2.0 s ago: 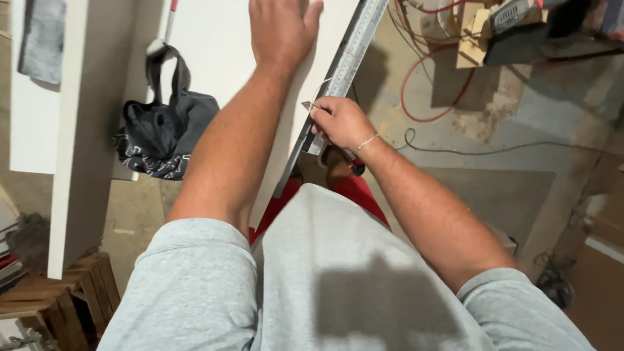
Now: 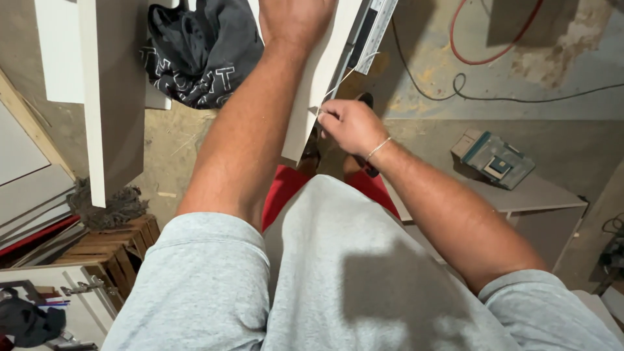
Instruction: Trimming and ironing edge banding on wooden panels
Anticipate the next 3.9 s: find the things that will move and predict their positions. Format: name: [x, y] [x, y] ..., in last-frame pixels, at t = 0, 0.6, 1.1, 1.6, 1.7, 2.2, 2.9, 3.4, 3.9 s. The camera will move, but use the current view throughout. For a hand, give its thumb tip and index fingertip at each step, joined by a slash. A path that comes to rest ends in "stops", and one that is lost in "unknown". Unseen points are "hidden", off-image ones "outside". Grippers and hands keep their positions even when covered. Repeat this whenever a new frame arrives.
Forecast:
black and orange utility knife: [346, 144] [331, 177] [350, 187] [472, 97] [489, 48] outside outside outside outside
right hand: [321, 117]/[320, 126] [307, 155]/[311, 163] [322, 169]/[317, 172] [473, 50]/[466, 57] outside/[485, 3] outside outside outside outside

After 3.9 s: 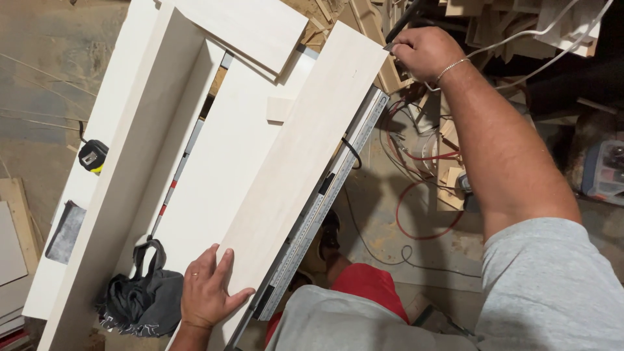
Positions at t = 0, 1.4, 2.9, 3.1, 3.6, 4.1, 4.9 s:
black and orange utility knife: [411, 64] [410, 79] [387, 137] [383, 145] [367, 161] [354, 189] [332, 226]
right hand: [397, 47]/[393, 52] [392, 59]/[388, 69] [363, 109]/[362, 122] [360, 117]/[360, 130] [348, 140]/[345, 146] [334, 165]/[332, 170] [312, 201]/[310, 206]

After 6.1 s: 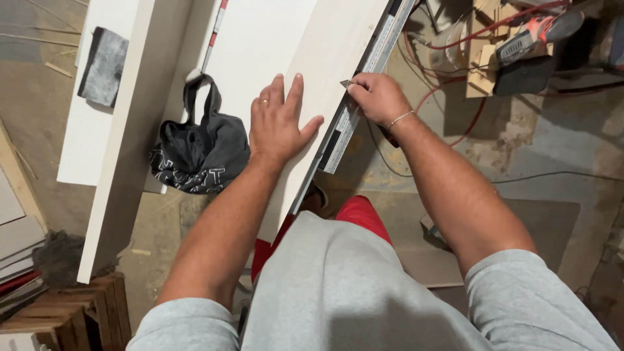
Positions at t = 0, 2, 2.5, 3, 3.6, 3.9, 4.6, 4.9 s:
black and orange utility knife: [373, 115] [316, 210] [300, 238] [279, 276] [396, 225] [407, 175] outside outside
right hand: [351, 88]/[350, 97] [299, 195]/[299, 192] [283, 224]/[283, 219] [272, 287]/[271, 286] [386, 223]/[384, 224] [395, 179]/[400, 184] outside outside

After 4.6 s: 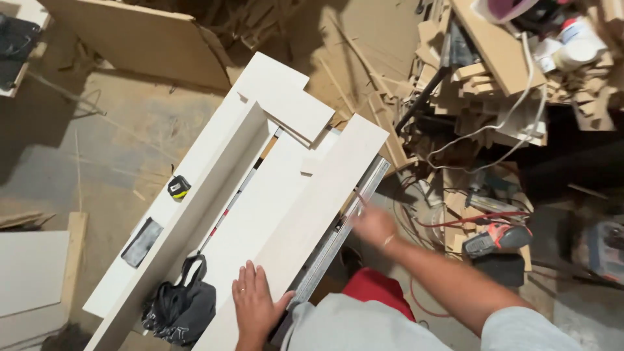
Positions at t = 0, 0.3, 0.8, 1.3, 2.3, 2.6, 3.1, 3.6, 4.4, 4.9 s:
black and orange utility knife: [363, 207] [381, 174] [390, 209] [386, 222] [364, 187] [374, 179] [362, 163] [363, 165] [376, 182] [383, 169]
long pale wooden panel: [297, 234] [297, 234] [292, 227] [272, 232] [265, 223] [276, 222] [281, 234] [279, 256] [284, 252] [282, 257]
left hand: [294, 292]/[259, 267] [296, 285]/[269, 252] [288, 288]/[267, 248] [256, 269]/[255, 251] [249, 269]/[245, 277] [254, 281]/[248, 291] [258, 290]/[248, 306] [274, 282]/[265, 282] [279, 279]/[268, 280] [280, 282]/[269, 280]
right hand: [353, 215]/[362, 230] [358, 167]/[362, 146] [376, 175]/[372, 177] [370, 196]/[368, 201] [347, 191]/[349, 151] [347, 190]/[339, 145] [340, 173]/[332, 139] [349, 169]/[343, 148] [350, 185]/[336, 158] [361, 169]/[348, 146]

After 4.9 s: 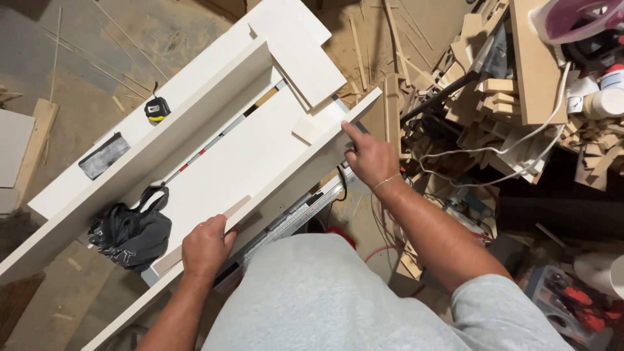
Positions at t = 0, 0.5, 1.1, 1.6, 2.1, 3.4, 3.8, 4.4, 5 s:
black and orange utility knife: [371, 158] [367, 166] [361, 128] [357, 118] [365, 113] [333, 245] [319, 268] [228, 192] [229, 176]
long pale wooden panel: [244, 212] [243, 212] [235, 221] [233, 223] [236, 220] [254, 203] [234, 214] [222, 230] [223, 225]
left hand: [233, 237]/[222, 232] [233, 234]/[221, 233] [239, 228]/[229, 227] [238, 230]/[228, 228] [238, 230]/[227, 228] [248, 215]/[247, 208] [238, 216]/[236, 211] [230, 213]/[234, 221] [218, 220]/[221, 222]
right hand: [348, 151]/[342, 122] [339, 164]/[330, 137] [344, 130]/[346, 122] [336, 123]/[345, 117] [348, 116]/[358, 112] [328, 255]/[319, 235] [306, 251]/[308, 255] [222, 206]/[215, 185] [202, 197]/[201, 184]

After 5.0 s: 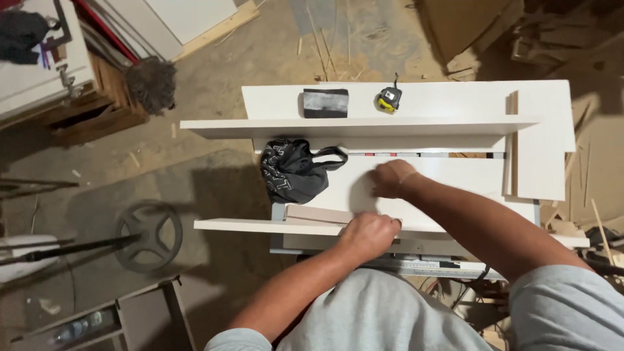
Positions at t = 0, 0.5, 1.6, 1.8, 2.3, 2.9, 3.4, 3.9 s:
black and orange utility knife: [418, 200] [409, 187] stops
long pale wooden panel: [390, 235] [388, 235] [384, 234] [397, 236] [431, 235] stops
black cloth with white lettering: [294, 172] [293, 173] outside outside [493, 265] [511, 284] [517, 279] [506, 274]
left hand: [390, 228]/[389, 231] [386, 230]/[382, 235] [382, 241]/[380, 230] [400, 243]/[404, 228] [435, 242]/[433, 233] stops
right hand: [374, 193]/[377, 182] [316, 185]/[324, 181] outside outside [496, 263]/[498, 257] [518, 263]/[515, 260] [531, 261]/[525, 254] [507, 257]/[506, 250]

